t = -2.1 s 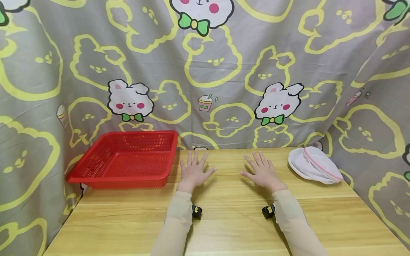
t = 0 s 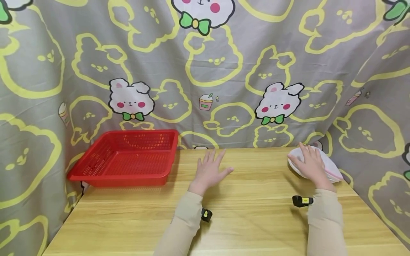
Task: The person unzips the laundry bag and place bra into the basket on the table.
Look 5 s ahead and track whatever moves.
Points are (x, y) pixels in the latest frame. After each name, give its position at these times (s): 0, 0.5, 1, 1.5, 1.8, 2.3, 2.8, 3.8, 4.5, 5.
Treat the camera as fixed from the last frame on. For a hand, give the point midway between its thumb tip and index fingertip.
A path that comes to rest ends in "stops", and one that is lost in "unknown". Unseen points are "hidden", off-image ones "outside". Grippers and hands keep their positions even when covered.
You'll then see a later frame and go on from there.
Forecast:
white mesh laundry bag with pink zipper: (314, 164) (314, 164) (314, 164) (314, 163) (314, 164) (312, 163) (301, 162) (284, 167) (273, 166) (262, 164)
right hand: (297, 149) (319, 151) (343, 160) (350, 168) (342, 169) (331, 169) (318, 169) (304, 167) (291, 165) (279, 163)

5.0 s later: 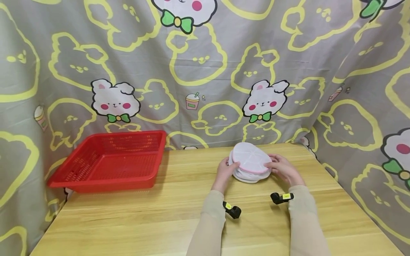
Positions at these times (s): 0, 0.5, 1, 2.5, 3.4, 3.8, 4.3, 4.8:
white mesh laundry bag with pink zipper: (250, 162) (239, 162) (233, 163) (217, 174) stops
left hand: (236, 161) (225, 160) (218, 162) (202, 176) (198, 174) (194, 171) (194, 163) (201, 159)
right hand: (266, 160) (255, 160) (249, 161) (234, 171) (236, 169) (237, 167) (237, 161) (228, 158)

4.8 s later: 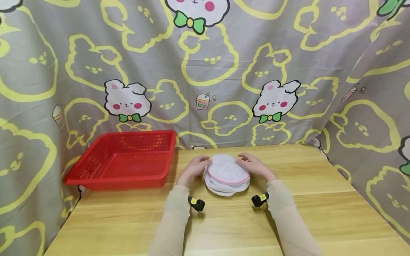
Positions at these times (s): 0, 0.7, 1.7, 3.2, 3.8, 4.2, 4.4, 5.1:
white mesh laundry bag with pink zipper: (227, 174) (227, 176) (227, 175) (223, 170) (222, 166) (225, 167) stops
left hand: (211, 159) (216, 162) (212, 161) (205, 162) (204, 161) (207, 162) (206, 162) (200, 155)

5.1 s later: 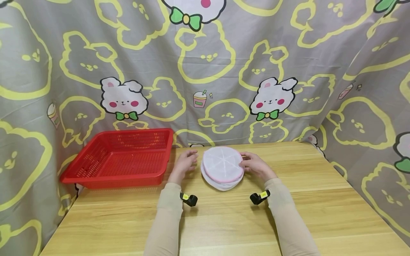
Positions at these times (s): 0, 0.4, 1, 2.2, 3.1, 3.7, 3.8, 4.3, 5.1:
left hand: (197, 153) (204, 154) (204, 157) (201, 154) (201, 154) (202, 154) (202, 154) (204, 156) (206, 158)
right hand: (239, 161) (238, 161) (238, 161) (237, 160) (240, 158) (242, 157) (242, 157) (245, 156) (247, 154)

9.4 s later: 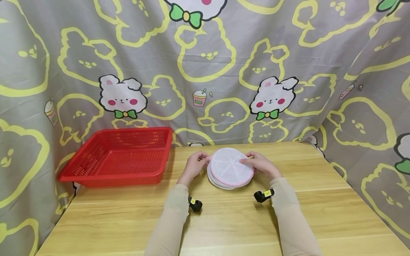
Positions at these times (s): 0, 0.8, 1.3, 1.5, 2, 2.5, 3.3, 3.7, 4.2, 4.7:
left hand: (210, 159) (209, 158) (209, 158) (209, 158) (208, 158) (208, 159) (209, 161) (210, 162) (211, 165) (213, 166)

